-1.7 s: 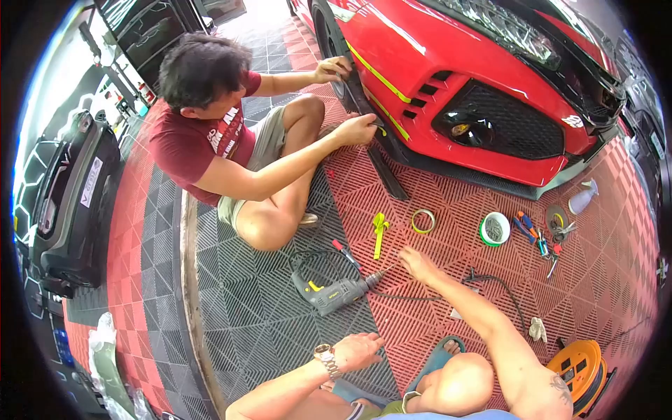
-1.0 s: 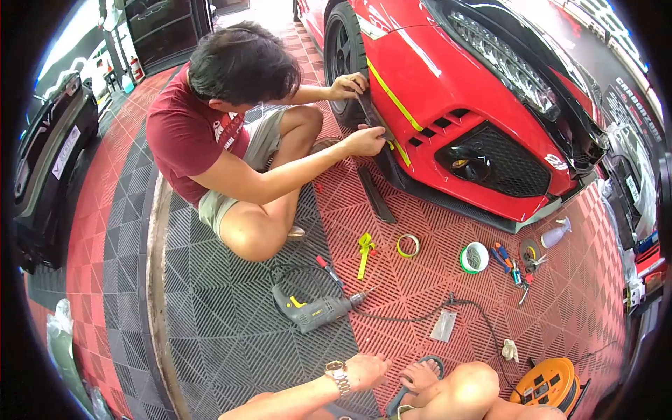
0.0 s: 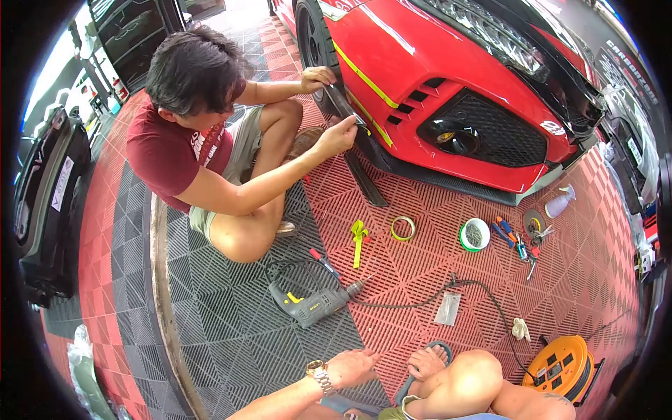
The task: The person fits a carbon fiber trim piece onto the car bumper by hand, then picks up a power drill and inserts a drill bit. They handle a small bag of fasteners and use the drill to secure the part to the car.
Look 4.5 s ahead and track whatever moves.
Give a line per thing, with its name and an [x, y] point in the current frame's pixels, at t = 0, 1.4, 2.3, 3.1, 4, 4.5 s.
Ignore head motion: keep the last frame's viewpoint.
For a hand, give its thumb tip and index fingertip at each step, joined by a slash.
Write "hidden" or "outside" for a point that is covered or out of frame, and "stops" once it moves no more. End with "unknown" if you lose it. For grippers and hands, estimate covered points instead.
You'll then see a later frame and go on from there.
right hand: [421, 393]/[417, 376] [446, 404]/[433, 399] [432, 405]/[435, 390] [424, 375]/[421, 363] [442, 404]/[431, 399] [413, 289]/[417, 287]

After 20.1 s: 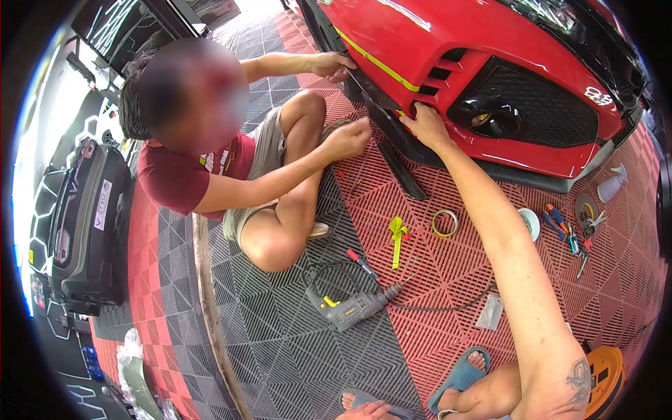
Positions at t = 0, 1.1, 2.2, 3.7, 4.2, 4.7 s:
grey corded power drill: [354, 309] [354, 309] [354, 309] [354, 309] [368, 325] [354, 402]
black carbon fiber trim piece: [372, 89] [314, 111] stops
left hand: outside/[391, 408] [411, 386]/[418, 366] [400, 400]/[408, 379] [385, 382]/[381, 377] [383, 336]/[368, 315] [377, 407]/[351, 383]
right hand: [402, 116]/[413, 108] [445, 374]/[447, 369] [447, 373]/[448, 369] [453, 364]/[453, 355] [485, 329]/[482, 326] [442, 334]/[437, 330]

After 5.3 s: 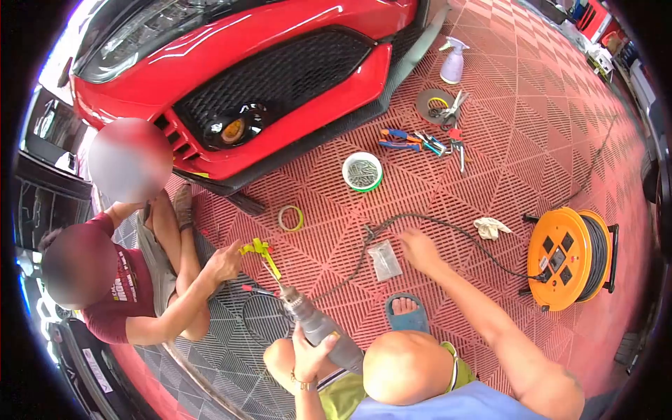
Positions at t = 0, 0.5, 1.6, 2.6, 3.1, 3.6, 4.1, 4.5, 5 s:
grey corded power drill: [323, 331] [307, 344] [343, 336] [338, 322] [352, 310] [353, 339] [374, 323] [375, 314] [368, 318]
drill chuck key on black power cord: [370, 232] [370, 235] [346, 305] [346, 300] [360, 288] [356, 303] [386, 308] [386, 294] [381, 300]
left hand: [336, 336]/[318, 316] [294, 343]/[309, 325] [334, 328]/[336, 308] [349, 313]/[337, 306] [355, 300]/[341, 300] [346, 312]/[339, 307] [382, 316]/[368, 310] [373, 307]/[374, 300] [378, 307]/[376, 310]
right hand: [405, 243]/[400, 238] [377, 239]/[374, 229] [345, 294]/[361, 303] [343, 288]/[353, 301] [350, 271]/[350, 290] [375, 298]/[374, 288] [390, 297]/[391, 306] [399, 300]/[392, 294] [405, 315]/[395, 289]

